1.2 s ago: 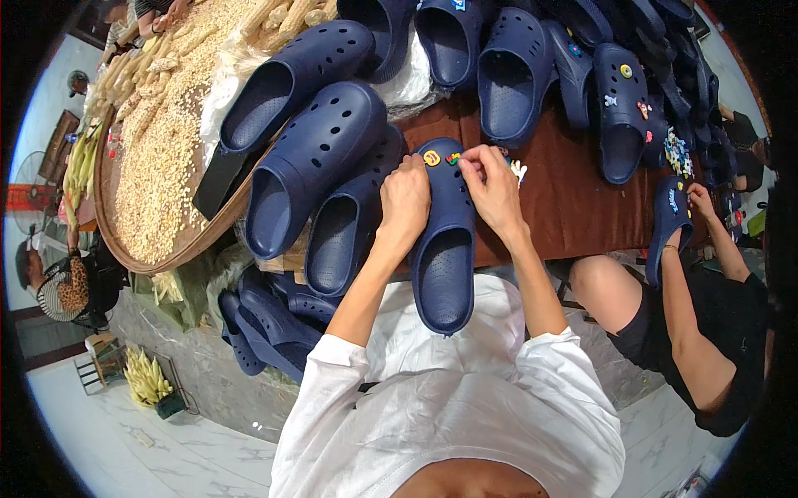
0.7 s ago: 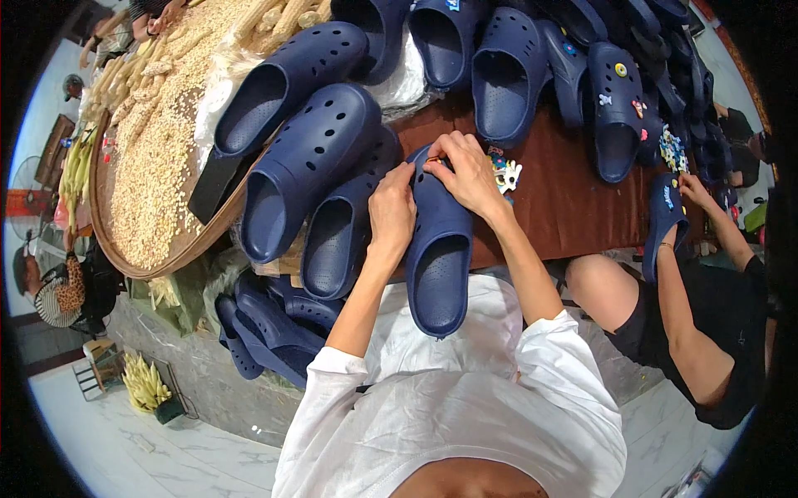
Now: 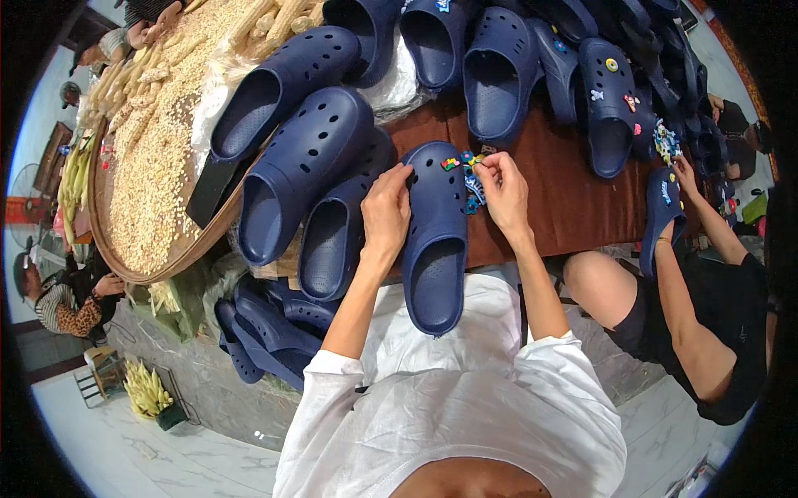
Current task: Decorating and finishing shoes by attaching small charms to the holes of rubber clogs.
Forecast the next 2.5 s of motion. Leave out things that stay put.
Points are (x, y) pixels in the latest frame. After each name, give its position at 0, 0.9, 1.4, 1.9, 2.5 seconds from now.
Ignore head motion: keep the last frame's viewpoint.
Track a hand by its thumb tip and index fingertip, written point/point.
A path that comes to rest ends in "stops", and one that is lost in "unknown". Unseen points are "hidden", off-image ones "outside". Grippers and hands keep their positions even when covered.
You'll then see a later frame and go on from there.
navy rubber clog: (435, 235) (435, 231) (433, 234) (429, 233) (419, 254)
round orange-yellow face charm: (476, 159) (480, 176) hidden hidden hidden
left hand: (401, 187)/(406, 167) (441, 240)/(427, 209) (423, 249)/(435, 219) (418, 250)/(427, 220) (407, 275)/(410, 250)
right hand: (477, 167)/(485, 165) (497, 168)/(500, 160) (436, 168)/(466, 159) (474, 159)/(473, 158) (489, 183)/(488, 169)

